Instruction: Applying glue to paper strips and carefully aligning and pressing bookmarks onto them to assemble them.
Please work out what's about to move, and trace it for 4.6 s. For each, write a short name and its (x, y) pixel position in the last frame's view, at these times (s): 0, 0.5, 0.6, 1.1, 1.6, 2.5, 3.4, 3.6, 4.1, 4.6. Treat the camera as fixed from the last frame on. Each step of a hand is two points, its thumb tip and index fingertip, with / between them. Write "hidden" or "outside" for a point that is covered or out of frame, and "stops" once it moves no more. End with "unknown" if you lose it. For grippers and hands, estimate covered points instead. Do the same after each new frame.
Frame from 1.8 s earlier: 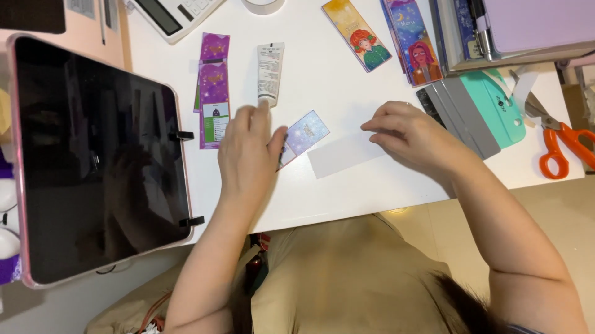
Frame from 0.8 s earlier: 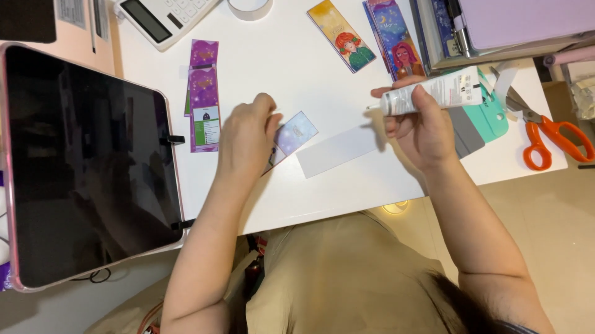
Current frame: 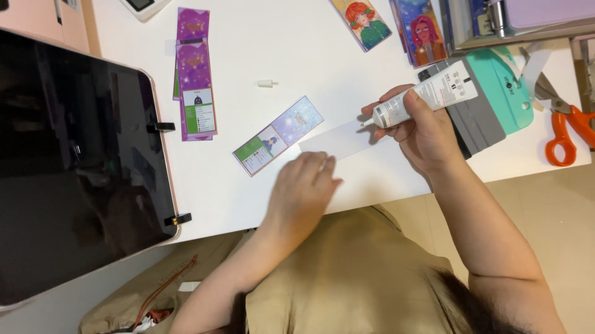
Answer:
B-7000 glue tube: (423, 96) (378, 108) (374, 108) (369, 113) (370, 113) (392, 112) (435, 109) (445, 108) (466, 108) (479, 108)
left hand: (340, 177)/(332, 160) (366, 214)/(354, 164) (364, 210)/(355, 163) (364, 209)/(356, 161) (365, 215)/(355, 161) (371, 217)/(360, 161) stops
right hand: (410, 93)/(384, 101) (341, 114)/(336, 114) (342, 113)/(336, 116) (341, 116)/(337, 119) (341, 116)/(337, 122) (363, 110)/(362, 115) (404, 105)/(396, 120) (413, 104)/(405, 119) (435, 100)/(425, 118) (448, 99)/(440, 113)

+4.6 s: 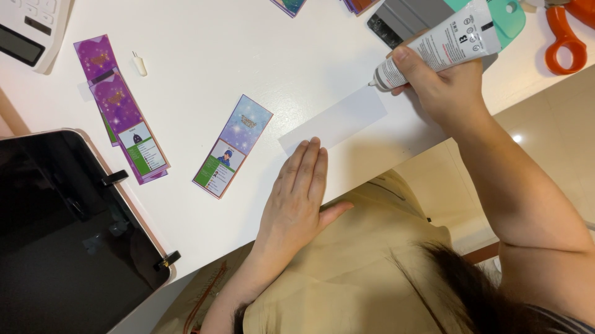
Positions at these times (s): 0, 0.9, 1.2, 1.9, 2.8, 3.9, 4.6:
B-7000 glue tube: (435, 49) (445, 59) (449, 71) (459, 83) (339, 135) (360, 123) (402, 106)
left hand: (355, 203)/(322, 152) (356, 202)/(322, 150) (356, 201)/(323, 150) (357, 202)/(323, 150) (249, 174)/(285, 147) (249, 171)/(285, 146) (251, 169)/(288, 146)
right hand: (396, 49)/(393, 69) (406, 63)/(403, 75) (411, 73)/(407, 85) (421, 80)/(413, 94) (304, 145)/(306, 149) (322, 129)/(326, 140) (364, 107)/(364, 117)

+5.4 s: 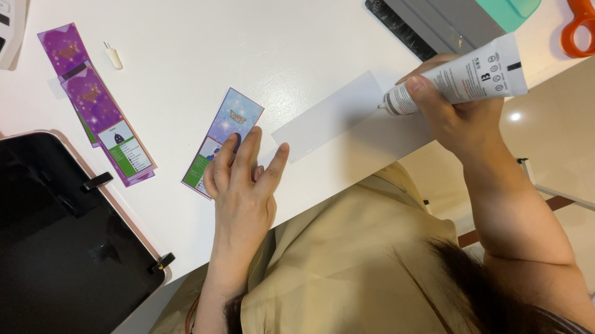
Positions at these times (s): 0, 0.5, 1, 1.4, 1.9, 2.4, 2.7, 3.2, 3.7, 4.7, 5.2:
light blue bookmark strip with green info panel: (223, 137) (223, 137) (223, 137) (223, 137) (223, 137) (223, 137) (223, 137) (223, 137) (223, 137) (223, 137) (252, 119)
B-7000 glue tube: (454, 80) (465, 80) (418, 98) (435, 87) (341, 114) (332, 119) (330, 111) (321, 100) (360, 49) (277, 49) (247, 38)
left hand: (245, 172)/(285, 146) (246, 171)/(284, 146) (245, 172)/(283, 146) (244, 173)/(282, 149) (243, 174)/(269, 156) (237, 176)/(267, 156) (237, 174)/(267, 155) (236, 179)/(267, 156) (235, 188)/(271, 156) (171, 113)/(158, 129) (260, 144)/(231, 83)
right hand: (413, 78)/(410, 87) (422, 76)/(416, 87) (373, 102)/(373, 109) (385, 94)/(379, 96) (285, 151)/(285, 148) (273, 156)/(276, 154) (267, 147)/(273, 145) (257, 130)/(263, 134) (285, 80)/(284, 88) (269, 95)/(234, 47) (219, 70)/(186, 48)

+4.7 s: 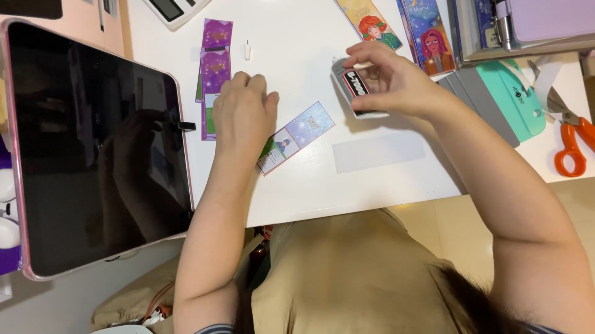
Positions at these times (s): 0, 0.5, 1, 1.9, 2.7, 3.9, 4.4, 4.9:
blue Shane portrait bookmark strip with white reverse: (378, 151) (378, 151) (378, 151) (394, 147) (402, 187) (397, 187) (321, 127) (336, 130)
light blue bookmark strip with green info panel: (293, 136) (319, 126) (302, 125) (535, 143) (543, 167) (426, 202) (533, 160) (443, 141)
B-7000 glue tube: (357, 88) (339, 73) (344, 67) stops
left hand: (272, 95)/(259, 101) (324, 141)/(330, 90) (298, 94)/(280, 67) (388, 189)/(393, 126) (392, 220)/(422, 158) (382, 212)/(419, 157) (305, 145)/(346, 103) (352, 158)/(341, 112)
right hand: (355, 106)/(347, 68) (329, 78)/(316, 57) (354, 144)/(349, 94) (497, 153)/(492, 128) (512, 173)/(507, 149) (413, 219)/(430, 180) (499, 210)/(506, 148) (422, 148)/(432, 142)

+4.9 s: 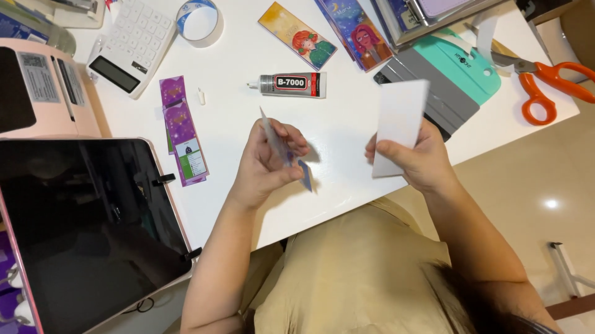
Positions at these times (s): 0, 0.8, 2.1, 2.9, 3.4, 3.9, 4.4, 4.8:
blue Shane portrait bookmark strip with white reverse: (284, 150) (283, 136) (304, 127) (312, 158) (311, 160) (312, 159) stops
light blue bookmark strip with green info panel: (399, 128) (341, 144) (349, 118) (399, 134) (391, 140) (382, 142) (377, 143) (359, 148)
left hand: (304, 173)/(284, 134) (311, 150)/(288, 131) (323, 162)/(290, 109) (335, 176)/(316, 137) (330, 179)/(320, 134) (332, 178)/(321, 133) (339, 173)/(321, 122) (345, 172)/(328, 131)
right hand: (370, 144)/(382, 134) (314, 167)/(324, 151) (323, 166)/(336, 122) (358, 167)/(377, 131) (364, 174)/(371, 130) (357, 178)/(361, 131) (353, 181)/(349, 137) (339, 176)/(335, 134)

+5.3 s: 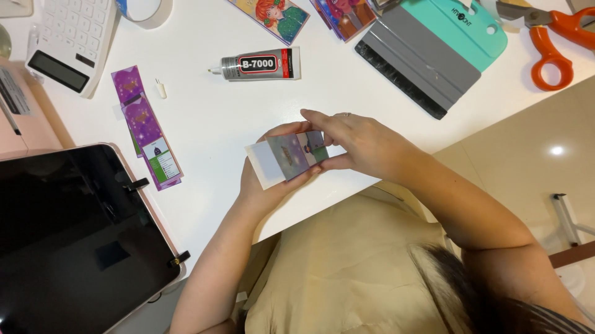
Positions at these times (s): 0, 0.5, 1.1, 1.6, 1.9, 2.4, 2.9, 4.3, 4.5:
blue Shane portrait bookmark strip with white reverse: (266, 163) (300, 147) (375, 135) hidden hidden hidden hidden hidden hidden
light blue bookmark strip with green info panel: (298, 152) (318, 142) (418, 106) (255, 136) (292, 168) (312, 182) (320, 185) (321, 167) (320, 163)
left hand: (326, 176)/(304, 131) (330, 168)/(304, 124) (353, 167)/(332, 129) (254, 181)/(293, 120) (281, 209)/(326, 157) (298, 219)/(334, 171) (308, 224)/(339, 171) (309, 196)/(336, 155) (308, 190)/(335, 152)
right hand: (320, 166)/(304, 115) (318, 171)/(297, 103) (334, 165)/(315, 96) (326, 204)/(316, 113) (334, 155)/(317, 116) (320, 155)/(314, 143) (332, 155)/(331, 138) (330, 123)/(324, 100) (329, 117)/(324, 92)

